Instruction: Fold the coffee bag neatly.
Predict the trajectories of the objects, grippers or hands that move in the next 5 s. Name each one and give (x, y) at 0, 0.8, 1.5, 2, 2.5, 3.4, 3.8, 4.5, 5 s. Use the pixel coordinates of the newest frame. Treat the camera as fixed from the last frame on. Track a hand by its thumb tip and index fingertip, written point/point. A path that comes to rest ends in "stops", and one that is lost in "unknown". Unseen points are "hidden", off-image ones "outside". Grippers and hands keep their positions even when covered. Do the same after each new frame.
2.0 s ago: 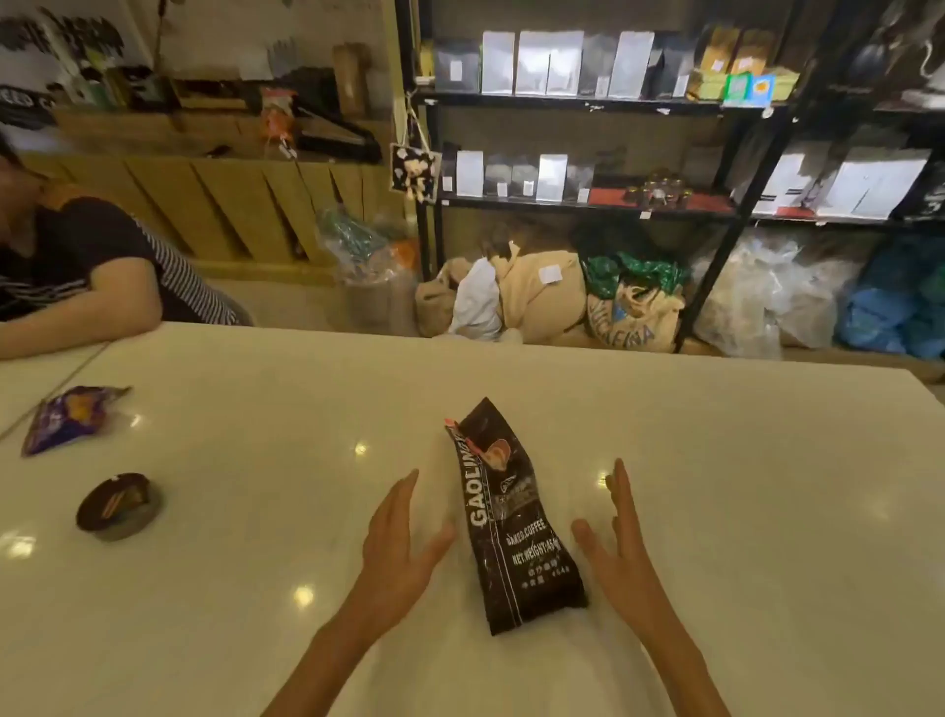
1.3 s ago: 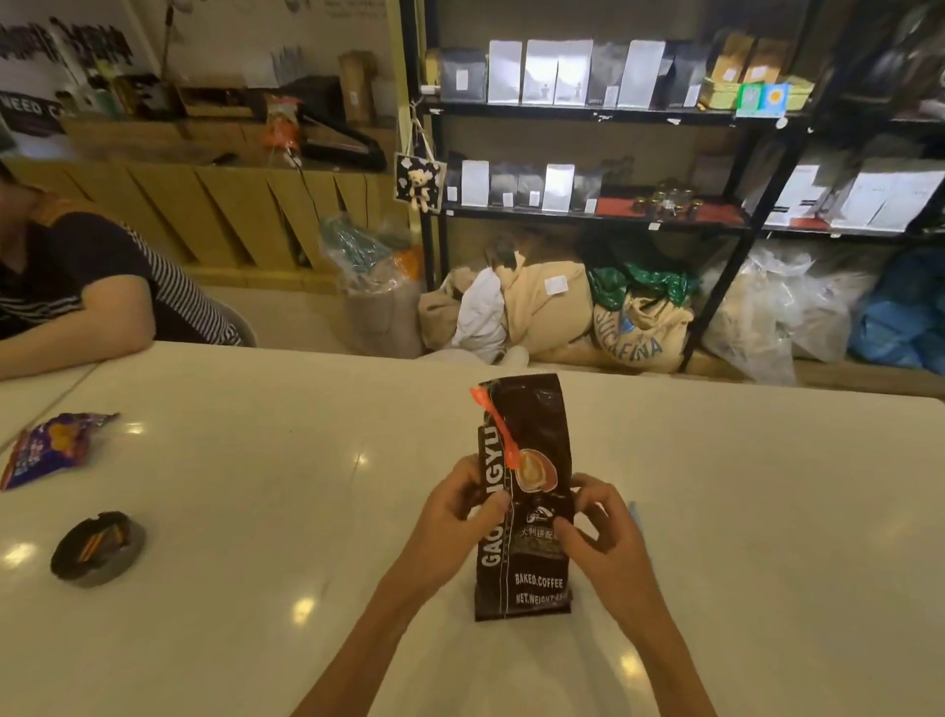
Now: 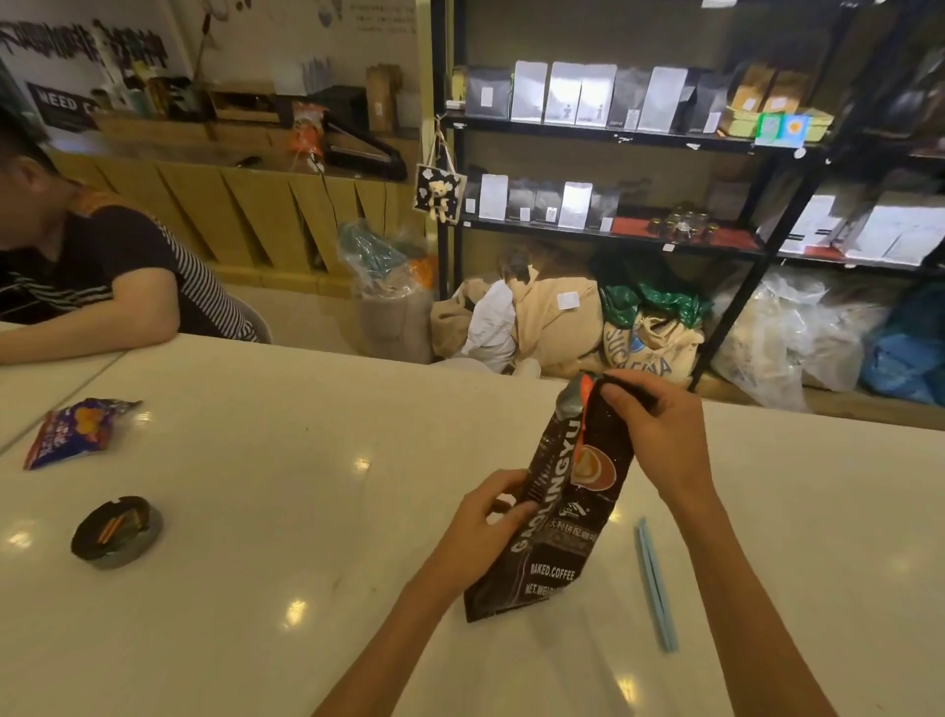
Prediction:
dark brown coffee bag: (564, 503) (561, 519) (559, 519) (551, 515) (540, 533) (544, 527) (535, 485) (515, 495) (522, 488)
left hand: (529, 493)/(542, 481) (536, 467)/(549, 456) (502, 449)/(515, 455) (516, 482)/(529, 485) (513, 465)/(531, 471) (535, 458)/(557, 452) (496, 422)/(506, 437) (483, 441)/(494, 439) (478, 436)/(486, 438)
right hand: (604, 387)/(599, 373) (597, 396)/(592, 380) (553, 453)/(559, 440) (570, 447)/(579, 422) (518, 454)/(547, 421) (554, 431)/(560, 437) (560, 466)/(598, 423) (540, 494)/(541, 503) (546, 497)/(552, 487)

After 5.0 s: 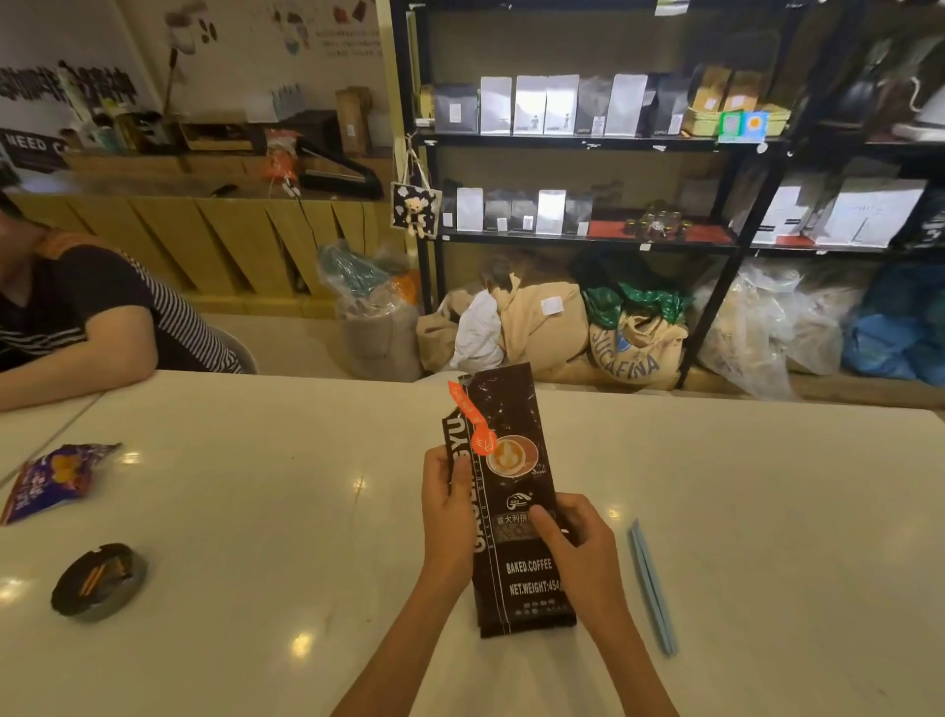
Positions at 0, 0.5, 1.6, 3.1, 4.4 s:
dark brown coffee bag: (511, 503) (519, 516) (517, 504) (524, 553) (530, 588)
left hand: (463, 454)/(471, 455) (546, 403)/(543, 399) (589, 427)/(587, 419) (489, 503)/(502, 487) (494, 512)/(504, 539)
right hand: (534, 511)/(541, 499) (549, 530)/(559, 530) (534, 574)/(541, 560) (563, 514)/(560, 501) (568, 517)/(540, 540)

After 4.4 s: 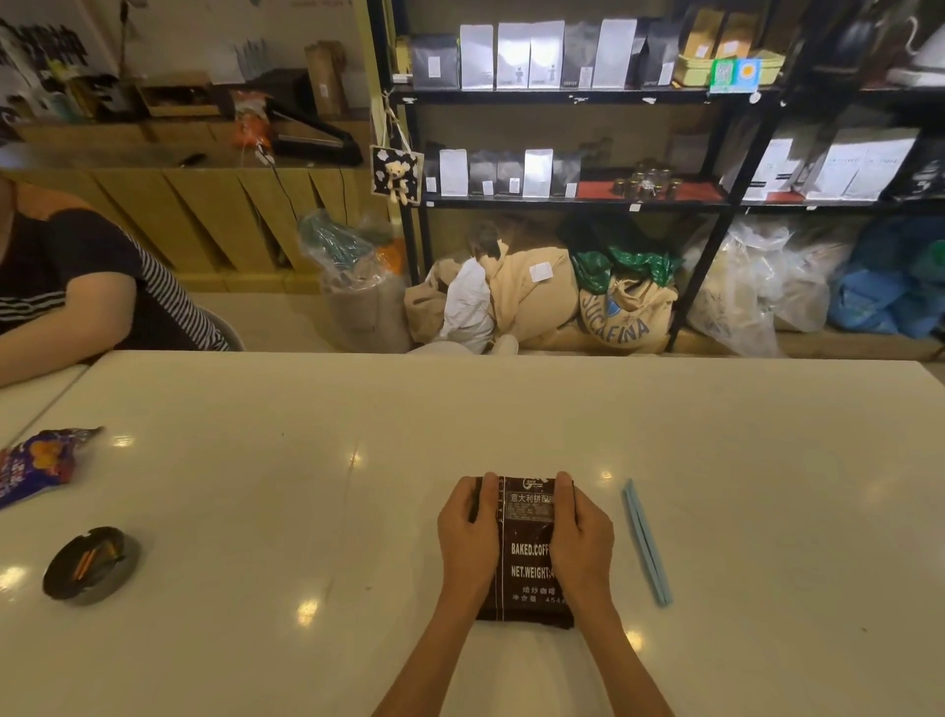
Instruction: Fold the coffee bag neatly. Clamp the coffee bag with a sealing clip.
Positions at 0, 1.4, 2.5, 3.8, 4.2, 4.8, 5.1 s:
light blue sealing clip: (647, 543) (559, 536) (542, 492) (524, 487) stops
left hand: (488, 477)/(499, 503) (510, 496)/(524, 518) (530, 515)/(481, 462) (497, 484)/(503, 490) (494, 481)/(500, 487) (488, 477)/(496, 471) (484, 483)/(489, 465)
right hand: (562, 479)/(535, 503) (556, 559)/(545, 527) (563, 494)/(581, 474) (538, 491)/(545, 488) stops

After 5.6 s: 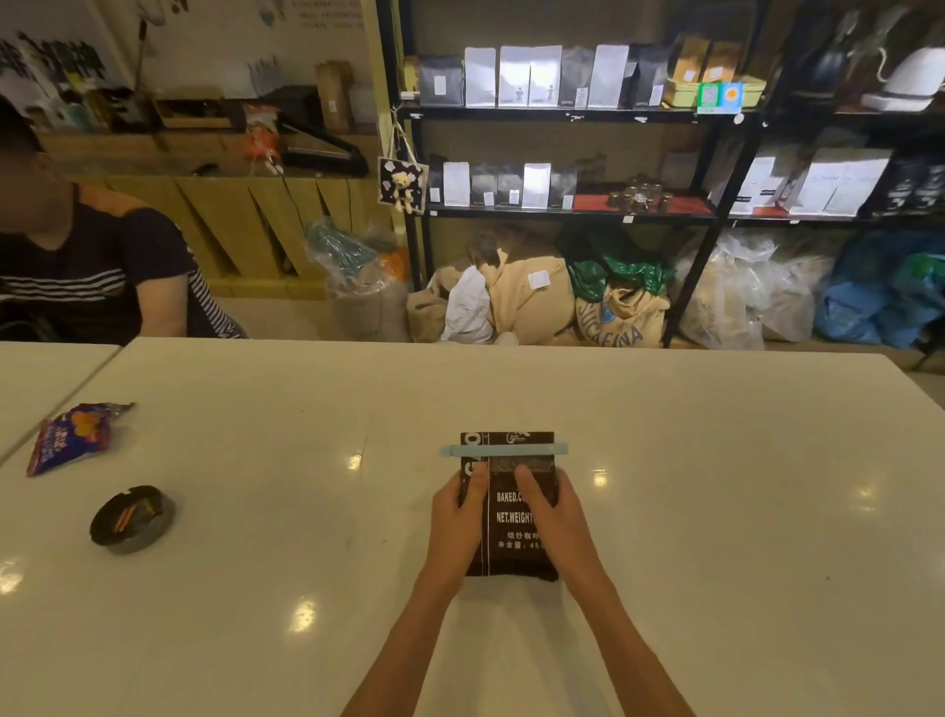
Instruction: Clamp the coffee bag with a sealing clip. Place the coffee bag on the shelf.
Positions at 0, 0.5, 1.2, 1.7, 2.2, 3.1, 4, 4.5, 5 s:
dark brown coffee bag: (509, 504) (494, 494) (485, 497) (617, 548) outside outside outside outside (780, 198)
light blue sealing clip: (505, 449) (492, 443) (482, 444) (624, 486) outside outside outside outside (768, 178)
left hand: (482, 466)/(496, 468) (498, 479)/(478, 462) (440, 456)/(469, 483) (582, 507)/(601, 530) outside outside outside outside/(943, 236) (764, 193)/(764, 200)
right hand: (519, 468)/(523, 464) (499, 469)/(503, 463) (515, 466)/(497, 474) (686, 544)/(641, 564) outside outside outside outside (796, 179)/(780, 193)

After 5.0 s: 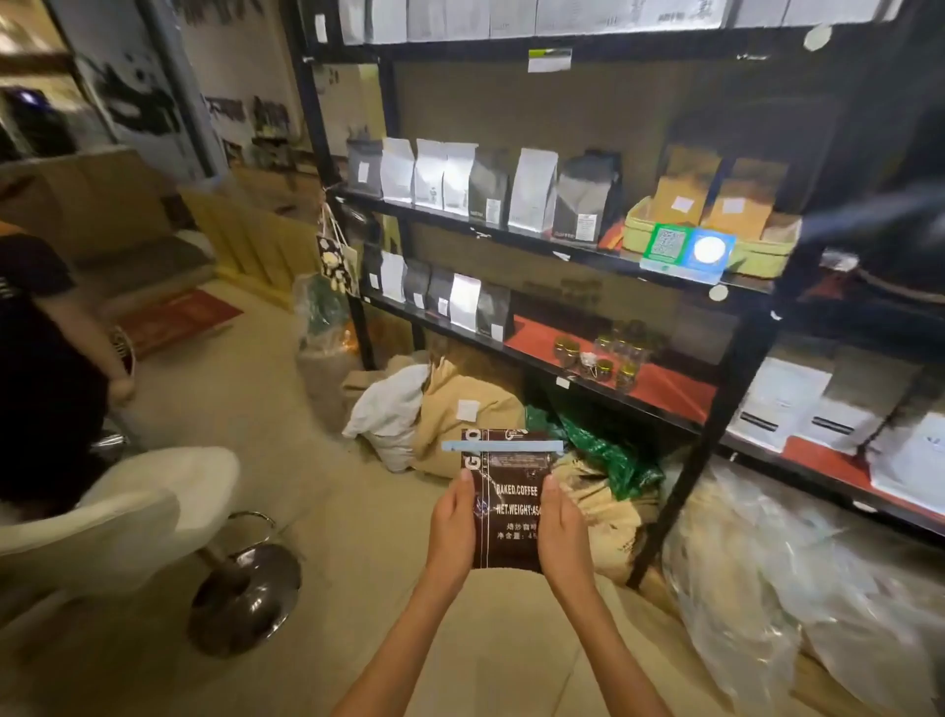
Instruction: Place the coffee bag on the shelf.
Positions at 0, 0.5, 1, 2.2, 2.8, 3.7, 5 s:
dark brown coffee bag: (508, 498) (462, 358) (501, 313) (523, 320) (524, 324) (527, 330) (529, 339)
light blue sealing clip: (505, 445) (463, 326) (503, 298) (524, 315) (527, 318) (533, 323) (537, 331)
left hand: (470, 475)/(496, 483) (436, 330)/(453, 336) (488, 299)/(497, 298) (492, 297)/(506, 295) (497, 296)/(510, 293) stops
right hand: (548, 476)/(520, 486) (501, 320)/(500, 326) (507, 290)/(509, 283) (531, 312)/(534, 310) (535, 315)/(538, 311) (527, 342)/(544, 340) (520, 359)/(539, 354)

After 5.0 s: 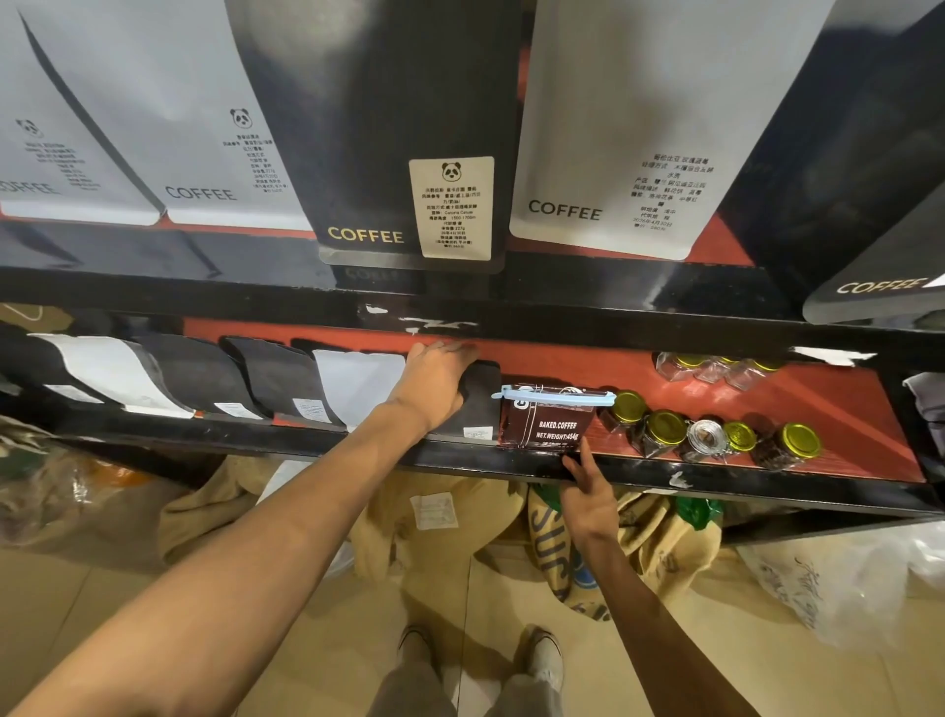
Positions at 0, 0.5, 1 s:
right hand: (563, 489)/(584, 447) (568, 494)/(571, 447) (579, 479)/(584, 448)

